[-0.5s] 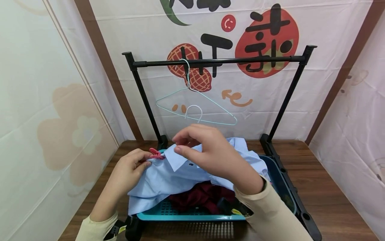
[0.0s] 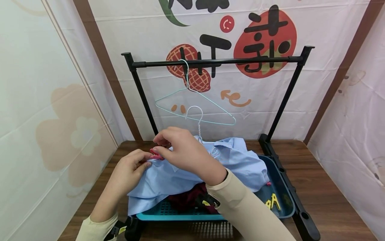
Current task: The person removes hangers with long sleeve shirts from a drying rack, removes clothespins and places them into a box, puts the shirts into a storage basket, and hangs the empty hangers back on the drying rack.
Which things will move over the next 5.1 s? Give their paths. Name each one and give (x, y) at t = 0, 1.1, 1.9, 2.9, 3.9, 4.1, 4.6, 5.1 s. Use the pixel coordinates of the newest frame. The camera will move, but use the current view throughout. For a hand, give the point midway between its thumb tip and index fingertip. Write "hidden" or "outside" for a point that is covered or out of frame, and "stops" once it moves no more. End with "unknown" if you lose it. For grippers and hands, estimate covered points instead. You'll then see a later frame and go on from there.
red clothespin: (156, 154) (156, 152) hidden (177, 143) (239, 147) (250, 150) (270, 149) (276, 150)
light blue shirt: (186, 178) (221, 166) (221, 165) (191, 176) (201, 171) stops
white wire hanger: (200, 137) (202, 142) (202, 142) (202, 121) (201, 144) stops
right hand: (147, 147) (144, 155) (145, 150) (165, 147) (229, 150) (241, 153) (261, 152) (264, 153)

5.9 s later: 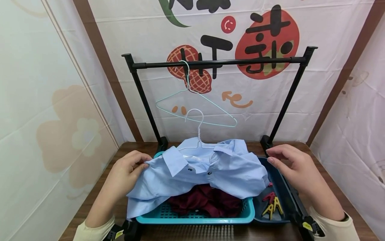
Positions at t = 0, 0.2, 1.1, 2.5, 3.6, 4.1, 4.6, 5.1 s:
white wire hanger: (200, 145) (200, 145) (204, 149) (209, 148) (202, 153) (199, 153) (197, 154) (201, 156)
left hand: (142, 163) (142, 163) (144, 166) (152, 162) (171, 158) (174, 157) (173, 157) (176, 158)
right hand: (260, 156) (253, 160) (248, 164) (257, 160) (252, 162) (249, 164) (244, 168) (225, 159)

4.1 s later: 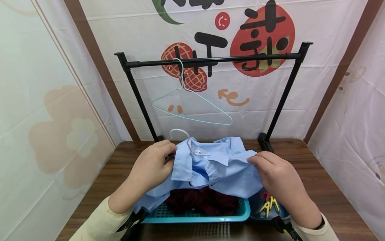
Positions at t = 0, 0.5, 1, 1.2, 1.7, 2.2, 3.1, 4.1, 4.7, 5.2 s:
white wire hanger: (193, 153) (191, 153) (196, 156) (197, 156) (199, 157) (195, 155) (186, 150) (179, 148) stops
left hand: (168, 157) (167, 157) (170, 158) (171, 158) (173, 158) (170, 157) (161, 154) (156, 154) stops
right hand: (244, 162) (238, 167) (220, 158) (212, 161) (209, 164) (213, 164) (227, 160) (237, 159) (244, 160) (245, 162)

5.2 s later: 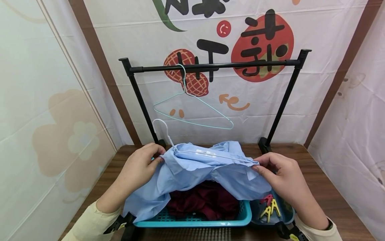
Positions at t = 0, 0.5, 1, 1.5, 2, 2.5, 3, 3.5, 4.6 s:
light blue shirt: (197, 171) (197, 171) (197, 172) (196, 173) (195, 175) (195, 175) (197, 177) (200, 179) (201, 181)
white wire hanger: (179, 151) (179, 151) (178, 151) (178, 150) (180, 144) (182, 146) (186, 150) (192, 159) (198, 166)
left hand: (156, 157) (155, 157) (155, 157) (154, 157) (154, 154) (155, 155) (159, 155) (164, 159) (171, 162)
right hand: (246, 165) (245, 167) (243, 170) (239, 175) (227, 185) (224, 191) (243, 180) (263, 157) (238, 173)

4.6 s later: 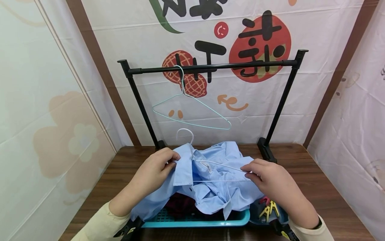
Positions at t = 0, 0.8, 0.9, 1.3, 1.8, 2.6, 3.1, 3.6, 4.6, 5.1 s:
white wire hanger: (196, 167) (202, 165) (205, 163) (217, 160) (227, 157) (239, 150) stops
left hand: (169, 162) (167, 164) (166, 164) (161, 167) (155, 172) (155, 186) (157, 190) (151, 151) (130, 101) (135, 104)
right hand: (236, 173) (245, 166) (249, 164) (261, 161) (269, 157) (285, 155) stops

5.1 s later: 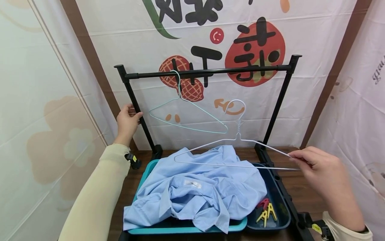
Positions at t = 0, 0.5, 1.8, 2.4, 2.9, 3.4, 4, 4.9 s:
white wire hanger: (237, 152) (237, 142) (247, 95) (240, 97) (239, 104) (237, 109) stops
left hand: (131, 108) (133, 110) (133, 113) (133, 114) (134, 115) stops
right hand: (282, 157) (282, 152) (288, 110) (277, 106) (272, 111) (268, 117) (267, 118) (265, 117)

